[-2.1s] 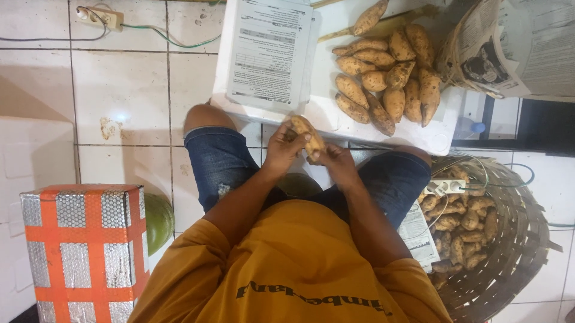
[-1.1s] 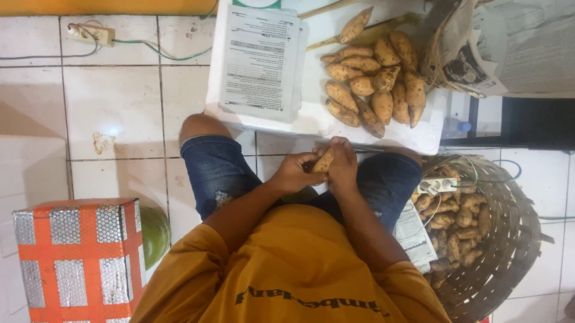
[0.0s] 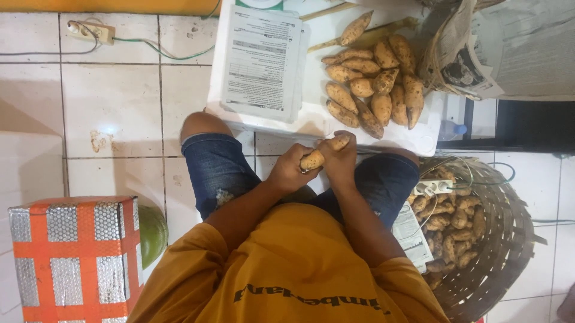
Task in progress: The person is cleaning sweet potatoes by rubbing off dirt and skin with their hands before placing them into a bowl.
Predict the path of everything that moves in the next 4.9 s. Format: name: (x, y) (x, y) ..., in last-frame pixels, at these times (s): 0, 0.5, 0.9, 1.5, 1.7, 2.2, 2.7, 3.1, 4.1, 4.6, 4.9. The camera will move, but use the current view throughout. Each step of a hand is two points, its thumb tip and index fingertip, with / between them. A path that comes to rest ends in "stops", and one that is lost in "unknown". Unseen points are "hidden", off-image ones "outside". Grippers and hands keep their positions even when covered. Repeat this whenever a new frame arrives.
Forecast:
sweet potato: (323, 153) (317, 148) (305, 145) (302, 147) (301, 149) (304, 142) stops
left hand: (319, 165)/(311, 149) (320, 159)/(310, 137) (298, 140)/(290, 125) (300, 137)/(296, 125) (298, 137)/(296, 125) (305, 144)/(297, 120) (302, 138)/(297, 120) (303, 141)/(300, 124) (301, 139)/(300, 124) (289, 127)/(294, 125) (283, 126)/(291, 126)
right hand: (320, 139)/(337, 132) (344, 129)/(332, 137) (307, 160)/(312, 151) (305, 158)/(307, 157) (304, 157)/(307, 159) (309, 155)/(310, 151) (312, 154)/(314, 148) (314, 152)/(319, 144) (312, 152)/(319, 144) stops

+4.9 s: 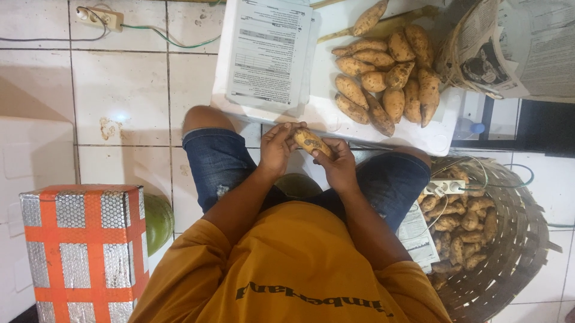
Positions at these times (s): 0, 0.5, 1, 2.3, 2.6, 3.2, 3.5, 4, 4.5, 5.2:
sweet potato: (312, 142) (320, 139) (321, 140) (318, 144) (317, 139) (317, 139) (315, 138) (309, 135) (308, 130) (307, 135)
left hand: (289, 123)/(297, 123) (298, 129)/(300, 124) (298, 130)/(298, 126) (308, 140)/(305, 128) (312, 142)/(306, 122) (306, 136)/(302, 120) (307, 137)/(298, 119) (299, 133)/(290, 113) (310, 140)/(285, 107) (301, 134)/(288, 116)
right hand: (315, 152)/(323, 142) (317, 151)/(334, 136) (318, 151)/(337, 133) (334, 139)/(321, 153) (333, 143)/(324, 144) (323, 148)/(325, 136) (316, 151)/(325, 134) (338, 137)/(327, 134) (332, 140)/(329, 131) (327, 145)/(329, 134)

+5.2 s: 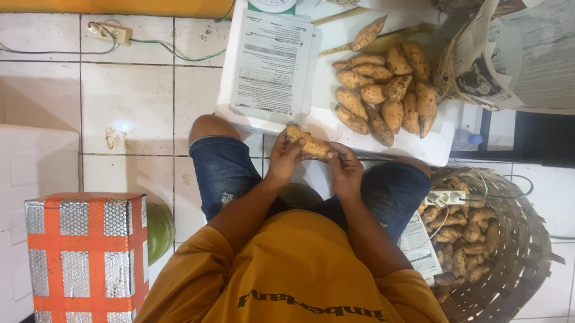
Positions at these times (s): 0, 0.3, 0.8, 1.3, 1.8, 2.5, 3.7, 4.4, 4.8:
sweet potato: (310, 144) (311, 143) (313, 142) (318, 142) (316, 141) (314, 140) (322, 141) stops
left hand: (304, 142)/(292, 125) (307, 145)/(296, 126) (305, 143)/(297, 124) (291, 132)/(294, 125) (300, 139)/(296, 124) (302, 142)/(296, 126) (298, 136)/(298, 130) (293, 133)/(294, 130) (293, 132)/(294, 135)
right hand: (330, 152)/(331, 142) (332, 152)/(333, 142) (334, 151)/(337, 139) (332, 152)/(339, 138) (332, 152)/(340, 138) (331, 154)/(340, 138) (333, 151)/(339, 137) (330, 152)/(336, 138) (333, 151)/(341, 135)

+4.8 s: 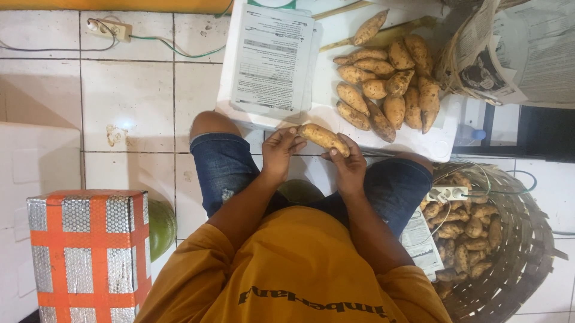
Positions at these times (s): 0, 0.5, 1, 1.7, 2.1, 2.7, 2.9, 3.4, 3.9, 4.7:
left hand: (292, 130)/(294, 134) (296, 134)/(298, 133) (300, 136)/(302, 136) (298, 140)/(301, 141) (297, 139)/(301, 139) (304, 138)/(305, 129) (303, 136)/(306, 133) (293, 132)/(299, 133) (297, 132)/(299, 133) (305, 133)/(305, 131)
right hand: (332, 149)/(341, 133) (334, 149)/(344, 133) (336, 150)/(347, 135) (332, 153)/(344, 138) (335, 151)/(346, 136) (341, 148)/(349, 135) (341, 148)/(349, 135) (338, 149)/(347, 135) (330, 155)/(344, 137) (322, 154)/(330, 139)

